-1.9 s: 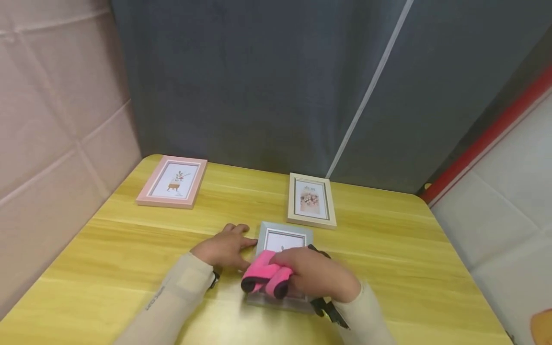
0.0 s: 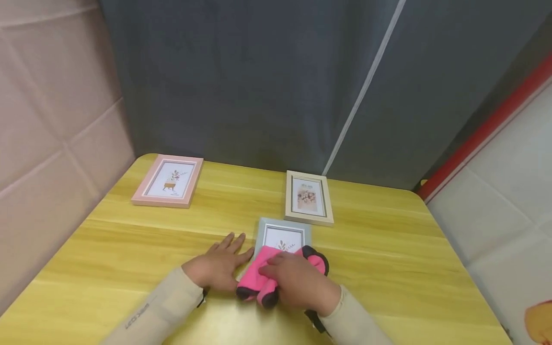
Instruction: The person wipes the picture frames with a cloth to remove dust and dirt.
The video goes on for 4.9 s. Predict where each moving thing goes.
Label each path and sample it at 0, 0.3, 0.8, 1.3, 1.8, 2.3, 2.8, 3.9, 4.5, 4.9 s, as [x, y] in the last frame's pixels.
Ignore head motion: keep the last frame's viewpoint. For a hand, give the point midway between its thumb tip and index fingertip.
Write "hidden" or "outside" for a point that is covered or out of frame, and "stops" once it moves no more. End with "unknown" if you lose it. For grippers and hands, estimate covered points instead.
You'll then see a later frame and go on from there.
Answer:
pink cloth with black trim: [277, 274] [278, 244] [276, 290] [274, 255] [276, 266] [274, 258] [278, 253] [280, 261] [281, 280] [304, 276]
left hand: [254, 274] [252, 278] [253, 272] [253, 274] [254, 273] [253, 273] [253, 273] [249, 268] [255, 256] unknown
right hand: [265, 284] [267, 255] [269, 296] [264, 264] [268, 277] [263, 267] [268, 263] [269, 270] [276, 293] [298, 289]

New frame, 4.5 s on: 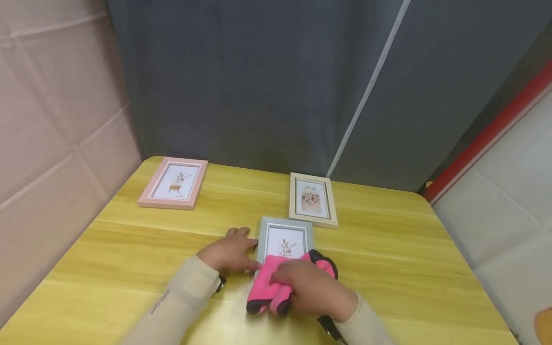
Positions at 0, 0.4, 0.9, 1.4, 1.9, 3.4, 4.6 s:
pink cloth with black trim: [285, 282] [307, 278] [286, 281] [295, 279] [300, 280] [291, 277] [371, 241]
right hand: [279, 294] [302, 291] [281, 293] [288, 291] [295, 296] [282, 289] [365, 243]

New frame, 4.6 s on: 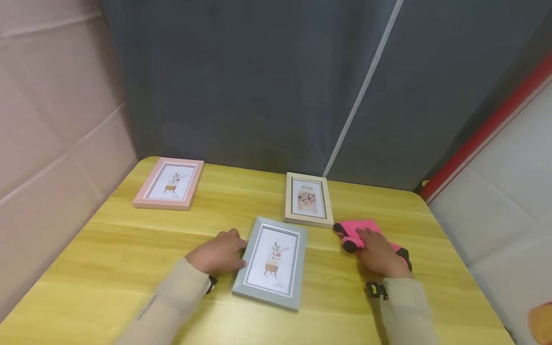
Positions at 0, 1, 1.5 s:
gray-blue picture frame: [273, 262] [153, 255] [151, 253]
left hand: [246, 259] [115, 257] unknown

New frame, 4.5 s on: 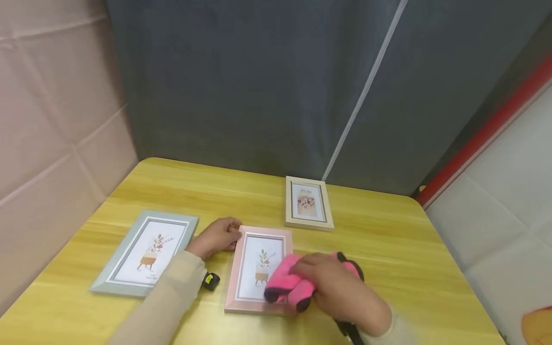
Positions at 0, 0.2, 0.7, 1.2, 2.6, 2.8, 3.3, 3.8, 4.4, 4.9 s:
pink cloth with black trim: [304, 281] [290, 299] [292, 268] [290, 294] [288, 255] [291, 260] [283, 284] [293, 263] [287, 256] [287, 286]
pink picture frame: [261, 269] [260, 269] [271, 272] stops
left hand: [240, 231] [240, 231] [245, 238] [242, 241] [248, 240] stops
right hand: [300, 285] [275, 323] [281, 281] [280, 307] [282, 260] [286, 268] [275, 294] [284, 270] [281, 262] [283, 296]

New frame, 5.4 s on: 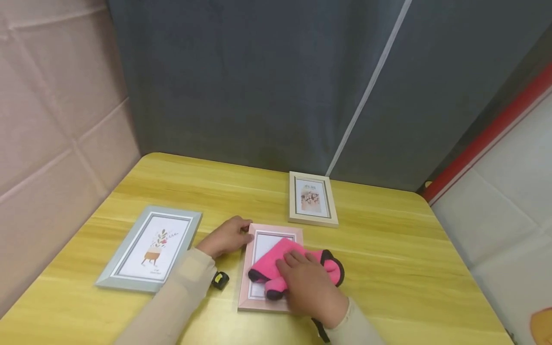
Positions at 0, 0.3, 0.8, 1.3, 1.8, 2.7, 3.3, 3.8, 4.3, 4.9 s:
pink cloth with black trim: [292, 268] [292, 257] [292, 257] [324, 240] [307, 243] [280, 247] [276, 246] [303, 238] [271, 244] [277, 244]
left hand: [251, 233] [252, 238] [245, 278] [247, 284] unknown
right hand: [281, 281] [284, 263] [288, 263] [311, 241] [295, 249] [270, 253] [265, 256] [291, 243] [264, 253] [269, 249]

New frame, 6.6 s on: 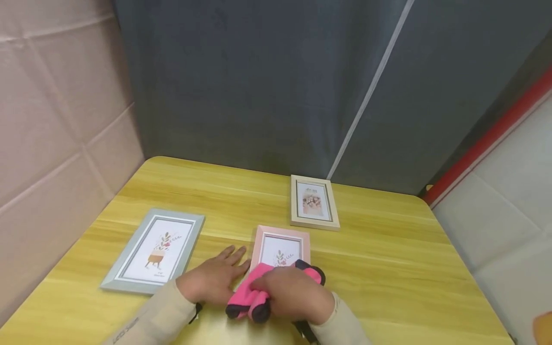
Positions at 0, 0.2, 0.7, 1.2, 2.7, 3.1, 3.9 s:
pink cloth with black trim: [268, 288] [275, 267] [275, 270] [276, 262] [277, 265] [273, 274] [273, 276]
right hand: [254, 303] [258, 277] [264, 282] [262, 272] [266, 276] [260, 290] [264, 288]

